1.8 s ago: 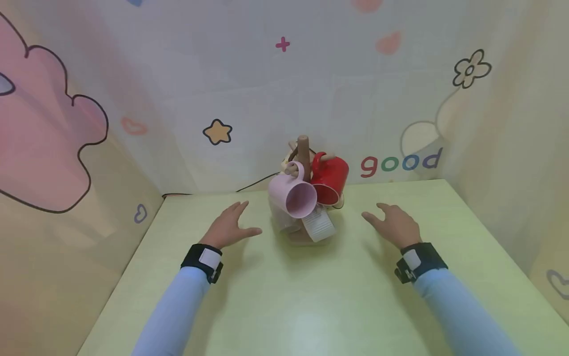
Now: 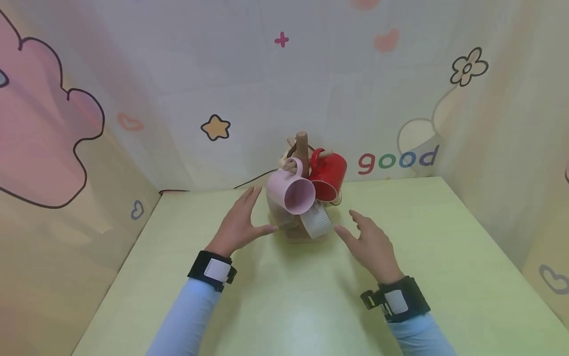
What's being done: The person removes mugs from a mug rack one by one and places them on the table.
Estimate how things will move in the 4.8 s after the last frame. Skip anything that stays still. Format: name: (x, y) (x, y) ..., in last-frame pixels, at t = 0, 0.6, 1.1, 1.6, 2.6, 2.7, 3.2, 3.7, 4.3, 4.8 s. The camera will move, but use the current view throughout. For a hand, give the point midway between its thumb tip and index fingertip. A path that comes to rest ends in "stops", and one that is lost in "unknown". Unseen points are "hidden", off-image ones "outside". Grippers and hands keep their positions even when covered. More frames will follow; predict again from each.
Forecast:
pink mug: (291, 191) (291, 191) (291, 191) (295, 191) (298, 193) (298, 193) (294, 194) (292, 196) (285, 201) (279, 212)
left hand: (273, 206) (282, 202) (287, 201) (293, 198) (297, 195) (297, 196) (294, 196) (291, 197) (287, 203) (284, 213)

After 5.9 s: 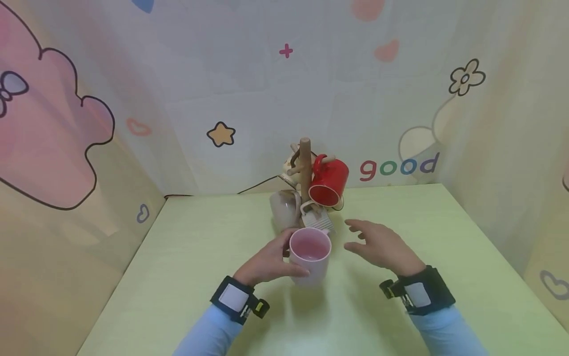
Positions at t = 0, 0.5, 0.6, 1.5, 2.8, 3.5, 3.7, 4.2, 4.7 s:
pink mug: (309, 255) (321, 271) (323, 274) (322, 283) (366, 251) (387, 218) (388, 213) (389, 205) (388, 206)
left hand: (310, 246) (322, 262) (324, 265) (320, 272) (278, 244) (271, 243) stops
right hand: (344, 232) (329, 257) (330, 263) (337, 278) (381, 253) (394, 229) (397, 223) (396, 213) (392, 212)

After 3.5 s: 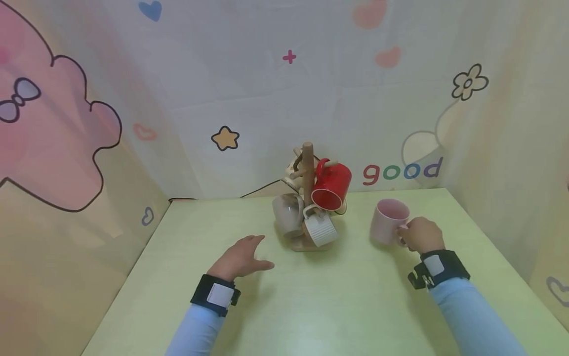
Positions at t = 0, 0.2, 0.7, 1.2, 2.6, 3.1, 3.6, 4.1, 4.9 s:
pink mug: (389, 222) (391, 217) (392, 209) (391, 210) (387, 206) stops
right hand: (397, 233) (400, 227) (399, 217) (396, 216) (390, 210) (391, 209) (391, 211) (390, 219) (396, 211)

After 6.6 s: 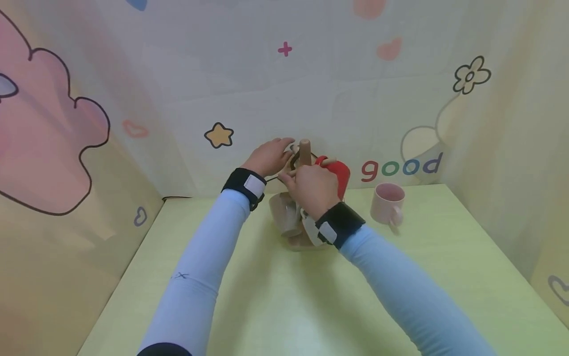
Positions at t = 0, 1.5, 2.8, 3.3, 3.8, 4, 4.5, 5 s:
cream bear-pattern mug with brown rim: (293, 158) (286, 174) (283, 179) (283, 183) stops
wooden mug rack: (305, 160) (305, 166) (304, 185) stops
left hand: (298, 151) (293, 157) (283, 162) (282, 165) (283, 167) stops
right hand: (295, 187) (302, 188) (323, 176) (323, 164) (323, 163) (323, 162) (322, 160) (322, 158)

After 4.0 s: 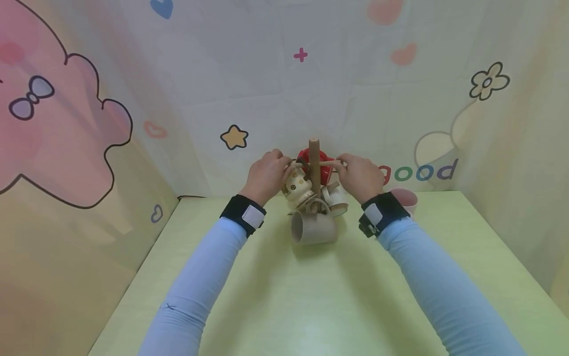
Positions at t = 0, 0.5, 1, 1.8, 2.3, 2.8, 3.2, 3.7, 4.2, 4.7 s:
left hand: (296, 169) (297, 170) (298, 171) (293, 167) (279, 173) (282, 186) (287, 185) (295, 182) (296, 180) (290, 179)
right hand: (335, 165) (335, 163) (335, 160) (341, 160) (340, 179) (336, 190) (332, 191) (333, 192) stops

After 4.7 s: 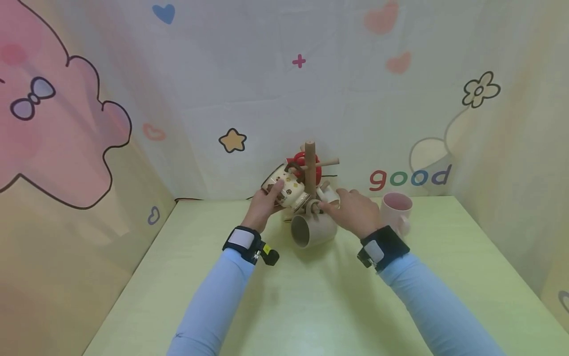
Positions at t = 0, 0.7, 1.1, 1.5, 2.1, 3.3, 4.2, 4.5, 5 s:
cream bear-pattern mug with brown rim: (285, 187) (277, 193) (281, 202) (287, 213) (296, 223) (309, 252) (312, 252) (315, 251) (333, 240)
left hand: (288, 181) (280, 186) (282, 195) (291, 204) (300, 215) (315, 242) (316, 244) (312, 243) (287, 257)
right hand: (331, 198) (329, 203) (328, 210) (331, 220) (327, 230) (327, 257) (330, 256) (333, 254) (349, 243)

